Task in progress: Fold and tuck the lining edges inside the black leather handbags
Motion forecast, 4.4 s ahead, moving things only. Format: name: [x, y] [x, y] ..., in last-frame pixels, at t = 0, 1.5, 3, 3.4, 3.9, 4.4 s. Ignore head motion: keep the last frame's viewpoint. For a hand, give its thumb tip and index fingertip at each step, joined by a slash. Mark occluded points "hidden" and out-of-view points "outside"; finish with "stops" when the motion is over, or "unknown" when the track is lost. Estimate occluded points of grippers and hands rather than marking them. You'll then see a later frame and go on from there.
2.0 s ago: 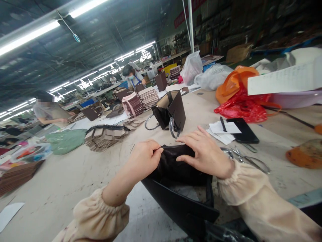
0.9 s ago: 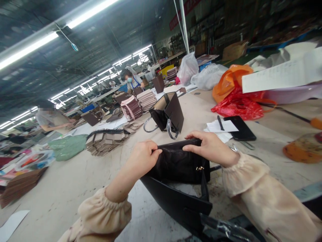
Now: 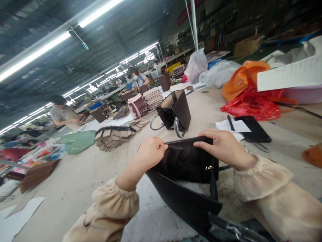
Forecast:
black leather handbag: [185, 183] outside [175, 207] [173, 205] [175, 203] [173, 207]
left hand: [166, 145]/[163, 153] [158, 186]/[156, 193] [161, 159]/[161, 160] [160, 160]/[159, 164] [160, 160]/[157, 167] [159, 160]/[155, 168]
right hand: [196, 142]/[197, 141] [180, 195]/[185, 193] [177, 161]/[182, 168] [176, 165]/[181, 167] [182, 163]/[188, 167] [165, 162]/[174, 165]

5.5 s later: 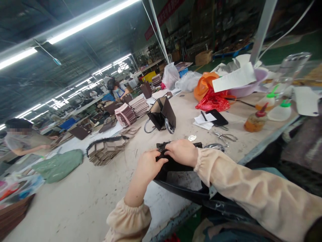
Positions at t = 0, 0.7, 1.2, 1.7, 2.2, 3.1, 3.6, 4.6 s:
black leather handbag: [181, 176] [187, 178] [189, 175] [190, 175] [189, 180] [190, 178] [190, 177] [192, 176]
left hand: [166, 159]/[163, 161] [164, 152]/[163, 157] [167, 147]/[165, 154] [167, 146]/[165, 155] [166, 147]/[165, 156] [167, 147]/[165, 155] [165, 150]/[164, 151] [165, 157]/[167, 148]
right hand: [166, 153]/[170, 153] [174, 148]/[179, 149] [176, 147]/[182, 149] [176, 147]/[183, 149] [172, 150]/[174, 147] [176, 147]/[183, 149] [171, 144]/[175, 146] [173, 147]/[176, 145]

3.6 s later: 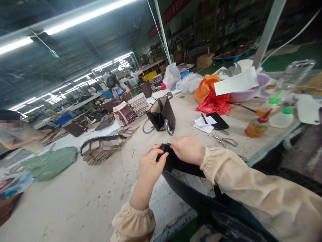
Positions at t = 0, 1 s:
left hand: [164, 153]/[163, 153] [164, 159]/[166, 150]

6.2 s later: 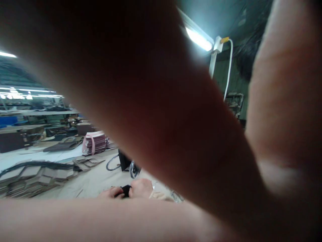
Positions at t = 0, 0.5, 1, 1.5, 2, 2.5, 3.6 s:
black leather handbag: hidden hidden [132, 231] [132, 230] [133, 230] [134, 237] [135, 239]

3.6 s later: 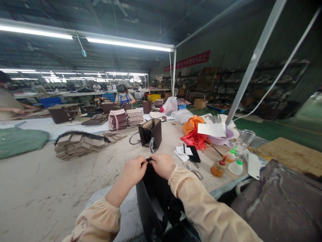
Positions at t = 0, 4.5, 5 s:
amber glue bottle with red nozzle: [218, 169] hidden [206, 158]

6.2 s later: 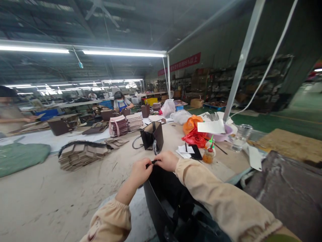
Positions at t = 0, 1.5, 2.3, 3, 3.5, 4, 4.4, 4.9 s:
black leather handbag: [169, 203] [158, 203] [161, 199] [163, 198] [162, 198] [161, 198] [158, 199] [158, 198]

